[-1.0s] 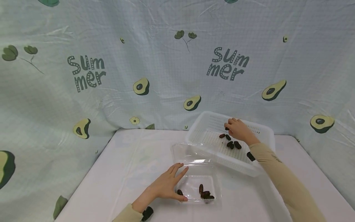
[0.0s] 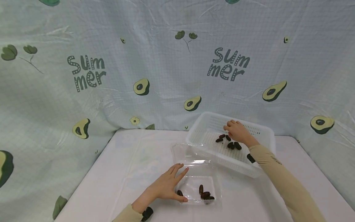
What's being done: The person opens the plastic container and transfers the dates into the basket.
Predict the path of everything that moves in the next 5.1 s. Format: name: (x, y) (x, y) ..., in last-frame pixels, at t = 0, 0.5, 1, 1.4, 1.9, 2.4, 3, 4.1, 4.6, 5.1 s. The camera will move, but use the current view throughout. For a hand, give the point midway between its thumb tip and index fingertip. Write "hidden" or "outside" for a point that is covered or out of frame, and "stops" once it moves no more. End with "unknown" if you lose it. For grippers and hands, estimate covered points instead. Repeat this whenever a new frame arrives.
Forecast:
right hand: (225, 132) (224, 130) (221, 139) (214, 160) (206, 183) (199, 190) (199, 190) (207, 184) (221, 173) (233, 143)

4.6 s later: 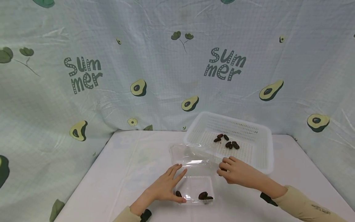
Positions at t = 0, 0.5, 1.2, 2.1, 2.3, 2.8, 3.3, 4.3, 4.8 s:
dark brown date: hidden hidden (236, 126) (229, 137) stops
right hand: (219, 173) (230, 142) (235, 127) (232, 130) (232, 130) (231, 129) (222, 138) (184, 196) (177, 198)

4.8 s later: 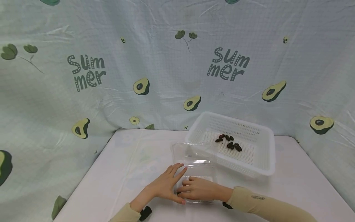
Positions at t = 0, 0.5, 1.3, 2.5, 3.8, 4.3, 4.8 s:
dark brown date: (179, 194) (182, 194) (202, 186) (235, 128) (233, 141) stops
right hand: (179, 197) (180, 197) (201, 184) (233, 128) (228, 131) (226, 131) (218, 139)

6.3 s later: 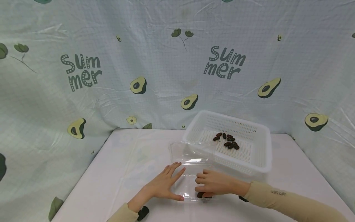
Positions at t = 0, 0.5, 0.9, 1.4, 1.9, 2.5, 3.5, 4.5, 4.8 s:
dark brown date: (200, 195) (199, 194) (200, 190) (200, 184) (214, 171) (240, 137) (229, 126) (220, 138) (220, 138)
right hand: (197, 194) (196, 195) (196, 193) (198, 189) (210, 173) (233, 141) (226, 127) (221, 131) (222, 131)

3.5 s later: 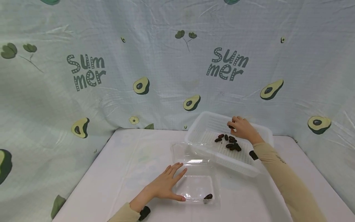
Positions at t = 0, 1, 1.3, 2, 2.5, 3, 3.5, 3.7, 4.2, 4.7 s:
dark brown date: (231, 127) (222, 139) stops
dark brown date: (208, 197) (208, 197) (208, 197) (208, 197) (208, 197) (208, 197) (207, 197) (206, 195) (205, 195) (208, 188)
right hand: (228, 128) (224, 132) (224, 132) (212, 151) (206, 182) (205, 193) (203, 197) (203, 197) (202, 195) (206, 187)

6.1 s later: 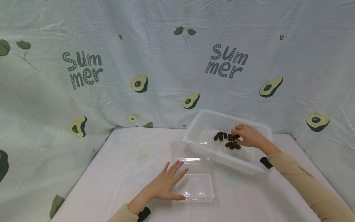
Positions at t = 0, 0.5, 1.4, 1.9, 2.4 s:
dark brown date: (236, 137) (232, 133) (226, 141) stops
right hand: (233, 139) (229, 134) (225, 134) (226, 134) unknown

